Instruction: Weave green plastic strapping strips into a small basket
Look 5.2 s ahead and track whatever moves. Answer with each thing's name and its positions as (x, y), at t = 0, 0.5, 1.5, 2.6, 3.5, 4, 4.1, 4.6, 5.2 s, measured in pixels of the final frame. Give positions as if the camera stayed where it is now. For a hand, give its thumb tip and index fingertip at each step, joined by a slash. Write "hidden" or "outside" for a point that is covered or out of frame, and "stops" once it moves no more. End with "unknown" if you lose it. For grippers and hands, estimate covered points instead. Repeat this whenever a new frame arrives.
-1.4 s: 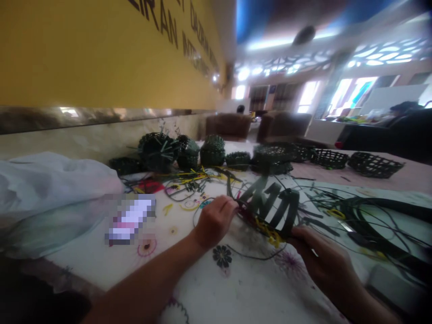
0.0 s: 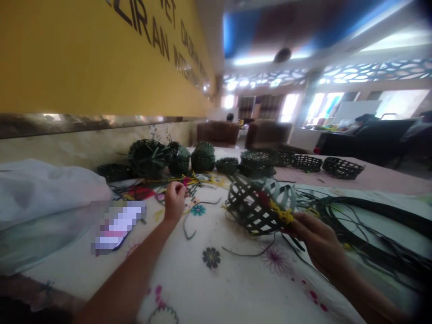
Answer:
green woven strapping basket with yellow ties: (260, 207) (255, 210) (254, 211) (252, 214) (255, 215) stops
left hand: (184, 186)/(183, 187) (229, 217)/(224, 200) (220, 206)/(218, 204) (213, 212)/(212, 211) (221, 212)/(220, 217) (219, 214)/(222, 208) (218, 214)/(223, 213) (228, 218)/(224, 214) (233, 225)/(227, 227)

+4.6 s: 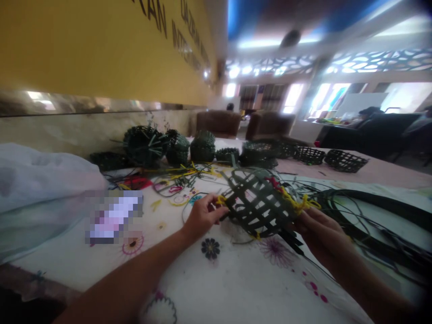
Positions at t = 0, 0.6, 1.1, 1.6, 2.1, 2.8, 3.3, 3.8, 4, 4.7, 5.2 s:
green woven strapping basket with yellow ties: (260, 204) (260, 207) (271, 201) (260, 204) (256, 206) (257, 207) (262, 203) (257, 211) (255, 210) (256, 205) (254, 205)
left hand: (229, 209)/(225, 205) (234, 217)/(227, 219) (209, 208)/(211, 210) (225, 205)/(222, 195) (222, 205)/(219, 203) (223, 205)/(219, 205) (225, 209)/(225, 203) (234, 210)/(234, 204) (231, 209)/(230, 205) (234, 214)/(237, 208) (235, 213)/(235, 212)
right hand: (298, 213)/(294, 211) (297, 213)/(294, 211) (308, 208)/(309, 208) (298, 212)/(294, 208) (292, 217)/(288, 213) (292, 217)/(289, 214) (295, 220)/(292, 220) (287, 231)/(283, 232) (284, 229)/(281, 232) (284, 223)/(279, 227) (283, 222)/(279, 226)

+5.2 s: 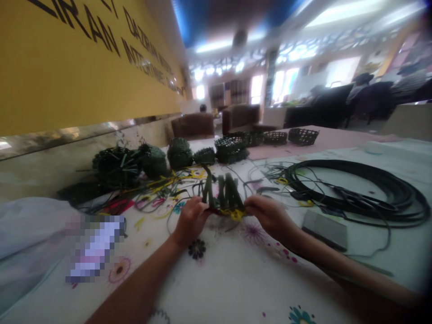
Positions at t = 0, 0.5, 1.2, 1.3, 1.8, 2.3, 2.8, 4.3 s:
green woven strapping basket with yellow ties: (224, 198) (222, 198) (221, 200) (221, 200) (221, 201) (219, 204) stops
left hand: (210, 210)/(209, 209) (225, 221)/(226, 211) (222, 218)/(217, 200) (221, 219)/(221, 205) (220, 216)/(211, 197) (230, 225)/(225, 219) (227, 221)/(223, 215) (231, 229)/(228, 223)
right hand: (248, 206)/(246, 210) (240, 211)/(237, 218) (242, 216)/(234, 222) (241, 217)/(234, 221) (240, 221)/(237, 226) (238, 224)/(234, 229) (236, 224)/(231, 228) (235, 221)/(239, 228)

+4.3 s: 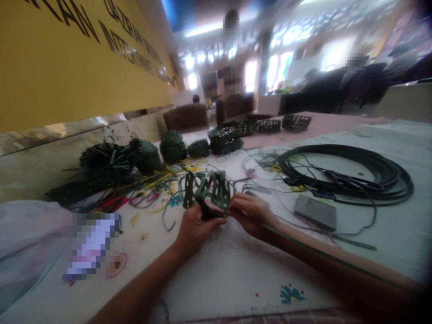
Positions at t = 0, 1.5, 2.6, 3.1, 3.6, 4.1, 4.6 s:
green woven strapping basket with yellow ties: (208, 195) (193, 192) (194, 195) (197, 196) (203, 195) stops
left hand: (224, 219)/(221, 213) (205, 206)/(204, 211) (202, 206)/(200, 213) (207, 211)/(204, 218) (210, 211)/(206, 218) (204, 203)/(204, 210) (187, 193)/(186, 182)
right hand: (227, 211)/(231, 217) (226, 199)/(217, 196) (213, 208)/(217, 212) (212, 212)/(212, 216) (215, 215)/(217, 210) (224, 214)/(219, 212) (220, 202)/(218, 204)

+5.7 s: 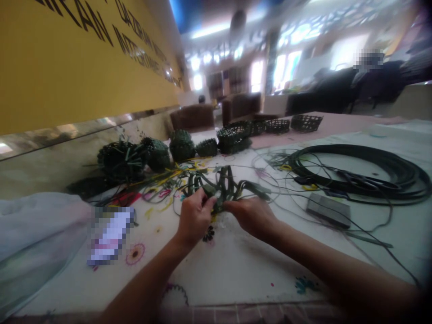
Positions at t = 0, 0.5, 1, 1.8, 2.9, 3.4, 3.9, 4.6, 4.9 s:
green woven strapping basket with yellow ties: (217, 190) (219, 187) (222, 186) (224, 187) (227, 186) (226, 187) (229, 187) (220, 190) (216, 189)
left hand: (214, 198)/(209, 206) (225, 210)/(225, 204) (222, 203)/(218, 210) (222, 201)/(219, 208) (230, 208)/(229, 209) (223, 201)/(219, 205) (224, 200)/(220, 205) (219, 200)/(209, 191) (201, 188)/(202, 200)
right hand: (235, 208)/(226, 211) (233, 205)/(230, 210) (236, 208)/(225, 207) (237, 209)/(223, 205) (238, 209)/(233, 212) (238, 208)/(224, 203) (232, 206)/(229, 211) (225, 181)/(237, 192) (215, 177)/(225, 186)

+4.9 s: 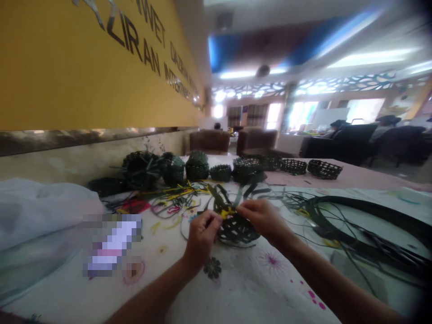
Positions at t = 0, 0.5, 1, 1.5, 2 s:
left hand: (221, 216)/(220, 229) (221, 216)/(222, 222) (215, 210)/(215, 211) (234, 226)/(234, 231) (226, 218)/(227, 218)

